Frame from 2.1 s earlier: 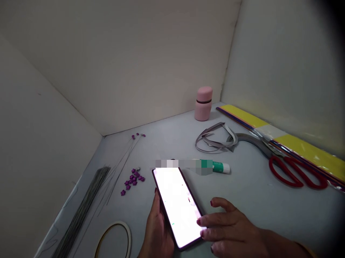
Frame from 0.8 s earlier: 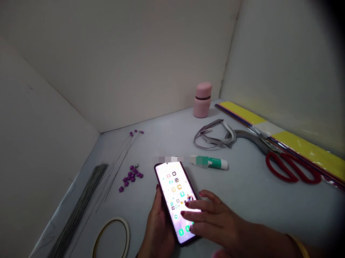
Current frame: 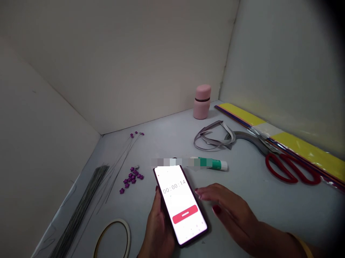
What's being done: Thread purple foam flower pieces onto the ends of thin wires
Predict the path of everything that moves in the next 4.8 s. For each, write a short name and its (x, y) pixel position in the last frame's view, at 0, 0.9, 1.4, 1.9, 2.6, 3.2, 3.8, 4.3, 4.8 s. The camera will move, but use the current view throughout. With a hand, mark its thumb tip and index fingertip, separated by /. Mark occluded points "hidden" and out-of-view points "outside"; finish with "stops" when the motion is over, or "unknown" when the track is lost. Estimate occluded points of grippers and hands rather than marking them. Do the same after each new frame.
left hand: (161, 187)/(179, 184) (161, 189)/(179, 190) (162, 187)/(181, 187) (158, 189)/(178, 189) (159, 189)/(175, 185) (160, 191)/(176, 187) (163, 192)/(177, 189) (161, 191)/(179, 190) (162, 189)/(182, 190)
right hand: (213, 209)/(202, 201) (198, 195)/(191, 197) (198, 195)/(194, 200) (192, 219)/(188, 192) (195, 250)/(188, 190) (196, 234)/(189, 190) (199, 212)/(190, 196) (196, 212)/(191, 199) (198, 209)/(192, 198)

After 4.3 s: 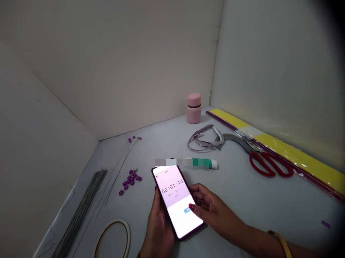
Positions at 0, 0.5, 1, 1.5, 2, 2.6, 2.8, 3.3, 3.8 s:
right hand: (190, 204)/(186, 194) (192, 200)/(187, 193) (192, 202)/(186, 192) (190, 226)/(183, 192) (193, 226)/(182, 188) (190, 223)/(182, 187) (187, 226)/(182, 185) (187, 234)/(183, 185) (186, 232)/(184, 185)

